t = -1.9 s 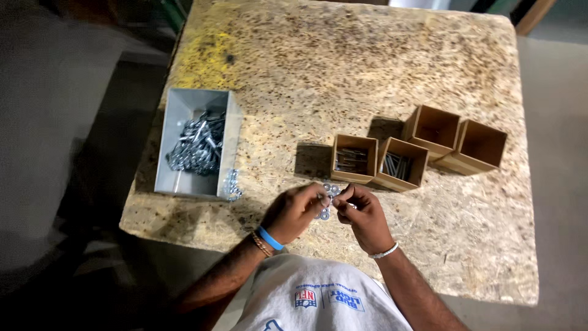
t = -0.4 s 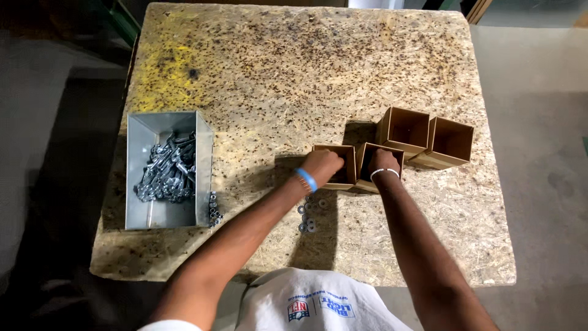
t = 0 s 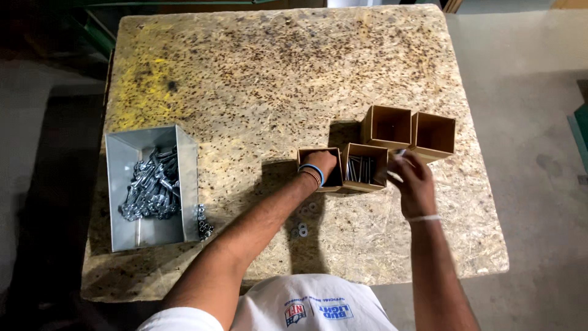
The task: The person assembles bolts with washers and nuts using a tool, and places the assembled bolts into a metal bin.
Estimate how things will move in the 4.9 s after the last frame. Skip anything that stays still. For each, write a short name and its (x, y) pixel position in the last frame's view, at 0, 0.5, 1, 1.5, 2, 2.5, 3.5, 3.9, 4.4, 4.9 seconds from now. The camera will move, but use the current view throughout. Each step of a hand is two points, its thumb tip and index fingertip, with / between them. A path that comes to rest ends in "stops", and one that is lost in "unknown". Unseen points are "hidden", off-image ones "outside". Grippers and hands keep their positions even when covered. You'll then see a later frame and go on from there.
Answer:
steel bolt: (398, 156) (349, 201) (322, 233) (336, 234) (325, 239) (298, 236) (299, 240) (317, 241) (318, 233) (317, 228)
metal sleeve: hidden (309, 192) (301, 236) (342, 237) (329, 241) hidden hidden (329, 242) (331, 231) (328, 228)
steel washer: hidden hidden hidden hidden (296, 232) (294, 236) (297, 239) (304, 234) (304, 224) (302, 221)
hex nut: hidden hidden hidden hidden hidden hidden (283, 233) (299, 240) (296, 233) (297, 226)
left hand: (323, 163)/(325, 168) (318, 191)/(317, 187) (310, 243)/(309, 232) (293, 233)/(287, 226) (297, 230)/(299, 224) (278, 243)/(277, 238) (284, 234)/(284, 229) (297, 242)/(298, 231) (295, 239)/(300, 220) (296, 225)/(291, 226)
right hand: (395, 157)/(395, 150) (352, 207)/(351, 199) (324, 223)/(318, 225) (334, 231)/(338, 234) (321, 236)/(326, 238) (295, 230)/(300, 233) (303, 241)/(304, 241) (310, 237)/(310, 237) (312, 228)/(314, 230) (307, 226)/(310, 227)

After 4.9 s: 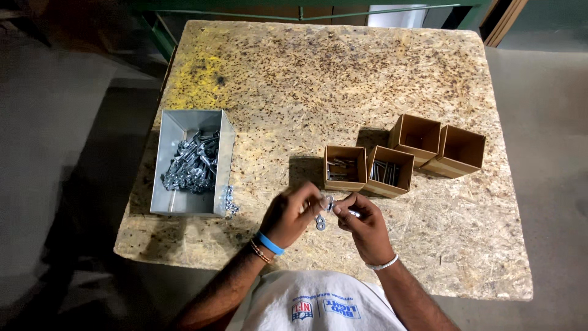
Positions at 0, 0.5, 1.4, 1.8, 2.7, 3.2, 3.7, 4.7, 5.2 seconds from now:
steel bolt: (345, 210) (313, 221) hidden hidden hidden hidden hidden hidden hidden
metal sleeve: (354, 213) (317, 223) hidden hidden hidden hidden hidden hidden hidden
steel washer: (331, 204) (307, 218) hidden hidden hidden hidden hidden hidden hidden
steel bolt: hidden hidden hidden hidden (412, 192) (378, 204) (356, 226) (362, 223) (327, 219)
metal sleeve: hidden hidden hidden hidden hidden (330, 196) (333, 228) (365, 226) (329, 221)
left hand: (327, 201)/(321, 203) (301, 218)/(298, 224) (210, 164)/(208, 155) (332, 165)/(331, 159) (347, 169)/(346, 166) (325, 200)/(325, 189) (337, 231)/(341, 221) (320, 222)/(317, 212) (317, 218)/(316, 216)
right hand: (335, 208)/(338, 210) (312, 213)/(312, 216) (406, 167)/(401, 171) (391, 168)/(391, 172) (417, 193)/(415, 192) (373, 204)/(375, 201) (362, 213)/(347, 211) (367, 223)/(367, 228) (329, 214)/(326, 219)

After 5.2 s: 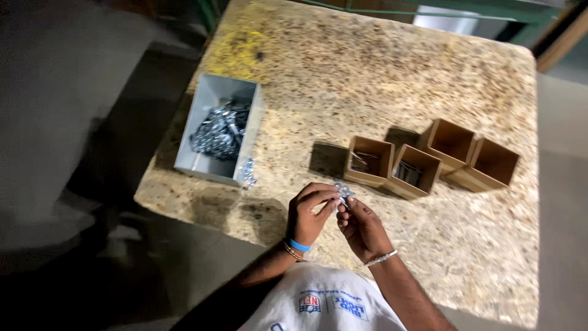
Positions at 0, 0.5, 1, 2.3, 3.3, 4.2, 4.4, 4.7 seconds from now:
steel bolt: (345, 203) (336, 194) (341, 197) (362, 201) (353, 198) hidden hidden hidden
metal sleeve: (347, 206) hidden hidden (371, 206) (361, 201) hidden hidden hidden
hex nut: hidden hidden (287, 195) (346, 193) (335, 193) hidden hidden hidden
left hand: (339, 198)/(339, 195) (260, 194)/(260, 185) (292, 196)/(292, 192) (345, 193)/(350, 185) (335, 192)/(330, 199) (220, 131)/(214, 132) (263, 133)/(264, 133) (356, 159)/(354, 153)
right hand: (349, 199)/(345, 203) (343, 194)/(341, 199) (348, 201)/(347, 203) (356, 197)/(355, 202) (342, 195)/(344, 199) (421, 164)/(426, 160) (407, 174)/(412, 173) (402, 170)/(402, 173)

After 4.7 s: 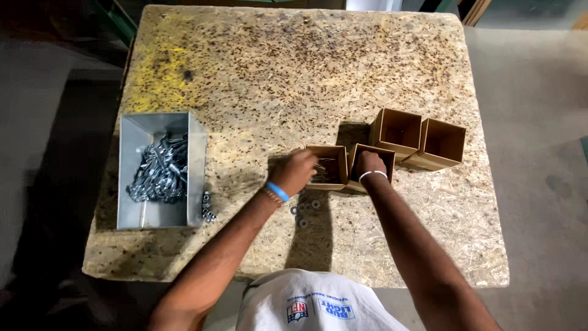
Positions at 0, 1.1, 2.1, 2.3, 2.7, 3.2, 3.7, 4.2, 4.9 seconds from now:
steel bolt: hidden hidden hidden hidden (360, 186) (336, 226) (346, 228) (325, 229) (309, 228)
metal sleeve: hidden hidden (288, 192) (285, 195) (295, 206) (317, 228) (351, 232) (330, 232) hidden
left hand: (313, 168)/(310, 162) (322, 172)/(336, 169) (297, 193)/(298, 184) (294, 195)/(295, 188) (309, 210)/(307, 200) (330, 231)/(331, 220) (310, 224)/(303, 219) (309, 221)/(310, 215) (223, 213)/(223, 213)
right hand: (362, 162)/(363, 164) (366, 164)/(366, 165) (367, 158)/(367, 160) (368, 163)/(369, 161) (360, 193)/(362, 179) (338, 216)/(333, 213) (344, 225)/(349, 230) (323, 226)/(328, 231) (313, 230)/(312, 231)

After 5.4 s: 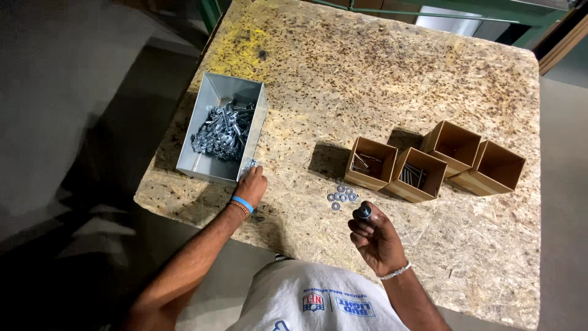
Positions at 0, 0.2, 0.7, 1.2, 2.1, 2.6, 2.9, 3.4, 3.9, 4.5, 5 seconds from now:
steel bolt: (363, 212) (355, 213) (360, 218) (360, 213) (366, 213) (355, 211) (330, 214) (241, 120) hidden hidden hidden
metal sleeve: hidden hidden (367, 221) (366, 217) (369, 216) (362, 214) (331, 214) (243, 119) hidden hidden hidden
steel washer: (364, 211) (354, 213) (347, 213) (348, 208) (344, 207) (342, 206) (322, 212) hidden hidden hidden hidden
hex nut: hidden (300, 191) (344, 209) (346, 206) (342, 205) (340, 204) hidden hidden hidden hidden hidden
left hand: (255, 187)/(259, 186) (302, 194)/(304, 187) (343, 214)/(348, 203) (349, 212)/(345, 204) (347, 208)/(360, 214) (340, 204)/(335, 209) (318, 209)/(318, 211) (235, 126)/(232, 122) (291, 140)/(289, 139) (365, 171)/(368, 167) (366, 167)/(368, 173)
right hand: (368, 215)/(370, 220) (361, 216)/(364, 217) (354, 217)/(360, 216) (353, 214)/(361, 215) (352, 211)/(357, 212) (345, 211)/(349, 212) (328, 208)/(329, 217) (375, 152)/(370, 150) (414, 179)/(413, 180) (413, 178)/(415, 181) (468, 196)/(463, 191)

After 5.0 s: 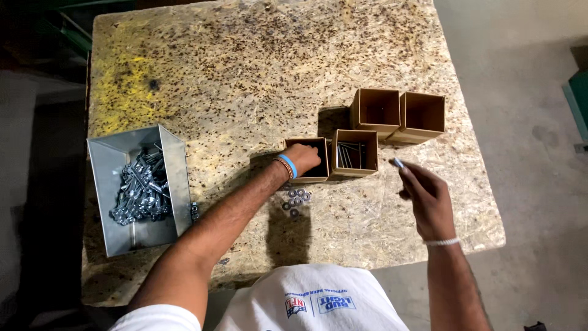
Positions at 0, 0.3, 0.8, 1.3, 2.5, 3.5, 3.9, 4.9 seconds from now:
steel bolt: (400, 165) (382, 193) (329, 216) (319, 248) (316, 217) (276, 223) (289, 221) (325, 235)
metal sleeve: hidden (311, 156) (284, 226) (312, 248) (320, 219) hidden hidden (331, 232)
steel washer: hidden hidden hidden hidden (291, 196) (273, 222) (288, 221) (310, 232)
left hand: (307, 159)/(312, 163) (313, 156)/(318, 151) (301, 229)/(300, 210) (332, 258)/(329, 221) (291, 198)/(290, 193) (213, 226)/(209, 222) (215, 225)/(213, 220) (303, 243)/(308, 237)
right hand: (399, 168)/(395, 162) (380, 194)/(380, 188) (326, 214)/(328, 215) (318, 230)/(310, 242) (318, 221)/(315, 219) (279, 226)/(283, 228) (294, 225)/(294, 226) (315, 237)/(316, 232)

